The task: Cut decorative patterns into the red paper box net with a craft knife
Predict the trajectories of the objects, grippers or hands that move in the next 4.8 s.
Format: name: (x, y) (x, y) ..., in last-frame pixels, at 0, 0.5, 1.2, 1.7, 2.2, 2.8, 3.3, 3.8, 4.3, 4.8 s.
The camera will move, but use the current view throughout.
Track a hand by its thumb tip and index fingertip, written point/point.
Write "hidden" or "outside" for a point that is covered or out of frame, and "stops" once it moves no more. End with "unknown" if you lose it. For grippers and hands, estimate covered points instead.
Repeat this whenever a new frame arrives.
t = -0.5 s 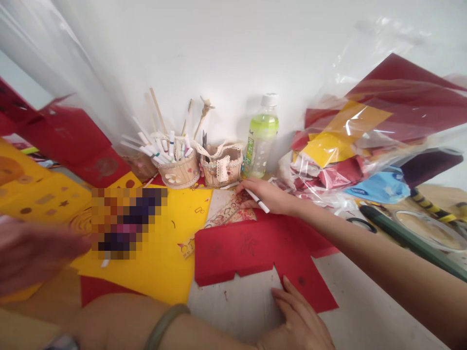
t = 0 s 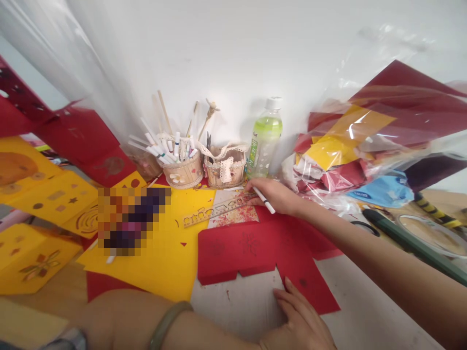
white marker pen with black band: (263, 199) (274, 207) (328, 268) outside (348, 324) (389, 323) (365, 327) (354, 323) (333, 311) (331, 307)
clear plastic stencil ruler: (218, 209) (217, 199) (263, 239) (300, 271) (300, 270) (324, 295) (317, 309) (313, 300) (304, 288) (306, 287)
left hand: (313, 317)/(294, 295) (307, 316)/(293, 301) (336, 334)/(309, 299) (287, 314)/(287, 326) (283, 293)/(280, 296) (293, 295)/(286, 302) (294, 296)/(287, 300) (297, 295)/(296, 285) (302, 311)/(298, 292) (303, 304)/(299, 282)
right hand: (248, 199)/(243, 190) (259, 190)/(255, 196) unknown

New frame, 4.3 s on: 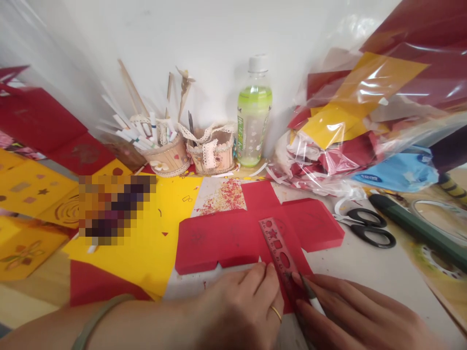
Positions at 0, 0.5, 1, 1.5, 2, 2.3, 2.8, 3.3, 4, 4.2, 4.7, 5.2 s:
white marker pen with black band: (317, 306) (315, 303) (316, 281) (324, 293) (324, 293) (328, 298) (400, 344) (360, 257) (354, 288) (356, 293) (356, 259) (348, 284)
clear plastic stencil ruler: (288, 280) (289, 280) (294, 290) (294, 290) (294, 288) (296, 291) (298, 306) stops
left hand: (278, 309)/(279, 284) (280, 300)/(281, 275) (278, 307)/(281, 281) (279, 307)/(283, 284) (274, 298)/(281, 279) (278, 301)/(286, 278) (275, 290)/(282, 276) (273, 289)/(281, 275) stops
right hand: (325, 339)/(297, 308) (323, 337)/(295, 309) (331, 299)/(305, 283) (333, 314)/(304, 297) (325, 310)/(302, 296) (330, 310)/(304, 299) (331, 289)/(307, 284) (306, 244)/(317, 256) (297, 262)/(311, 278) (299, 265)/(314, 281) (302, 249)/(307, 255) (300, 260)/(309, 278)

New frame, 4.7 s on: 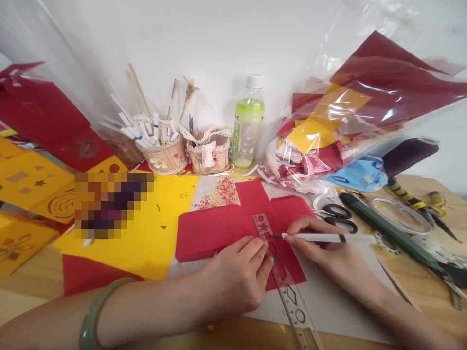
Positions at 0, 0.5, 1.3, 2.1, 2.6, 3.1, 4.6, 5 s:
white marker pen with black band: (327, 237) (321, 257) (321, 269) (344, 240) (329, 238) (324, 249) (321, 285) (325, 283)
clear plastic stencil ruler: (285, 281) (284, 281) (284, 281) (283, 279) (283, 278) (283, 278) (290, 273) (289, 275)
right hand: (288, 233)/(291, 239) (286, 243)/(293, 256) (287, 250)/(299, 268) (298, 226)/(289, 227) (290, 232)/(296, 249) (283, 238)/(293, 255) (304, 280)/(296, 275) (309, 281)/(301, 284)

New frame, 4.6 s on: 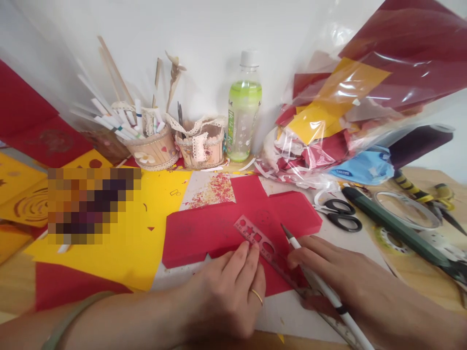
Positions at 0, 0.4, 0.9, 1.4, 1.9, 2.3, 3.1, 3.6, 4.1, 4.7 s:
white marker pen with black band: (325, 290) (328, 287) (327, 284) (329, 282) (331, 280) (350, 253) (325, 276) (324, 296) (344, 240) (322, 263)
right hand: (305, 284)/(296, 278) (311, 284)/(302, 289) (308, 285)/(306, 288) unknown

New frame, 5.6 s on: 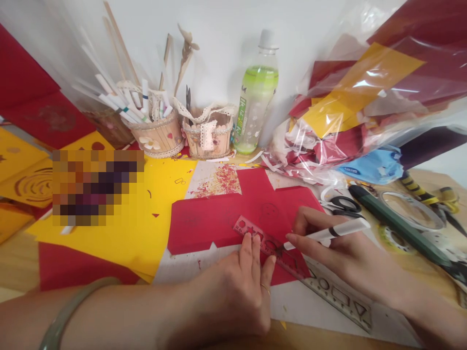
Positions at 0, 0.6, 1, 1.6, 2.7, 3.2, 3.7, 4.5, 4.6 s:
white marker pen with black band: (325, 233) (322, 261) (387, 259) (355, 273) (336, 257) (334, 258) (379, 244) (327, 265) (327, 266)
clear plastic stencil ruler: (296, 268) (295, 269) (297, 269) (296, 249) (279, 248) (278, 249) (282, 248) (278, 249) (278, 249)
left hand: (259, 278)/(275, 256) (260, 279)/(273, 255) (259, 279)/(275, 256) (279, 320)/(285, 294) (264, 286)/(270, 260) stops
right hand: (287, 232)/(310, 250) (283, 243)/(298, 267) (328, 234)/(315, 229) (314, 261)/(319, 252) (310, 254)/(306, 256) (307, 257)/(304, 255) (324, 229)/(327, 237) (291, 249)/(299, 264) (291, 250)/(300, 265)

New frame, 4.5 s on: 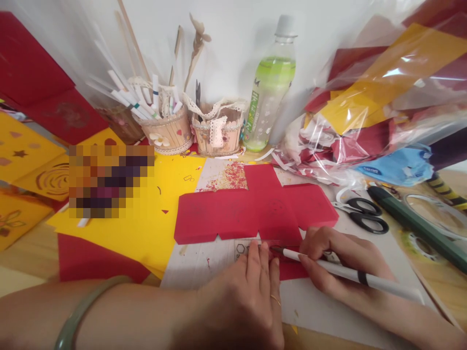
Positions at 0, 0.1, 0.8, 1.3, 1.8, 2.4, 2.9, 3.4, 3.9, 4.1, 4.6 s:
white marker pen with black band: (347, 273) (347, 274) (315, 249) (293, 220) (329, 219) (371, 272) (428, 267) (365, 271) (352, 289) (354, 296) (316, 255)
clear plastic stencil ruler: (290, 252) (290, 252) (292, 253) (294, 253) (295, 252) (296, 248) (325, 239) (280, 264) (271, 283) (269, 289) (250, 257)
red cross-shaped paper box net: (258, 211) (258, 211) (258, 211) (258, 211) (258, 211) (258, 211) (258, 211) (258, 211) (240, 222) (244, 212) (243, 207)
left hand: (273, 288)/(282, 259) (273, 288)/(281, 260) (286, 293)/(275, 258) (285, 291)/(277, 259) (282, 289)/(276, 260) (290, 318)/(294, 287) (284, 340)/(289, 302) (230, 349)/(250, 310) (223, 279)/(222, 227) (221, 239)/(224, 214) (228, 240)/(232, 214)
right hand: (306, 253)/(315, 269) (305, 254)/(315, 271) (286, 245)/(307, 259) (276, 231)/(289, 235) (292, 221)/(301, 230) (328, 262)/(323, 247) (359, 254)/(359, 240) (314, 269)/(307, 255) (306, 281)/(299, 275) (308, 283)/(300, 282) (281, 249)/(273, 247)

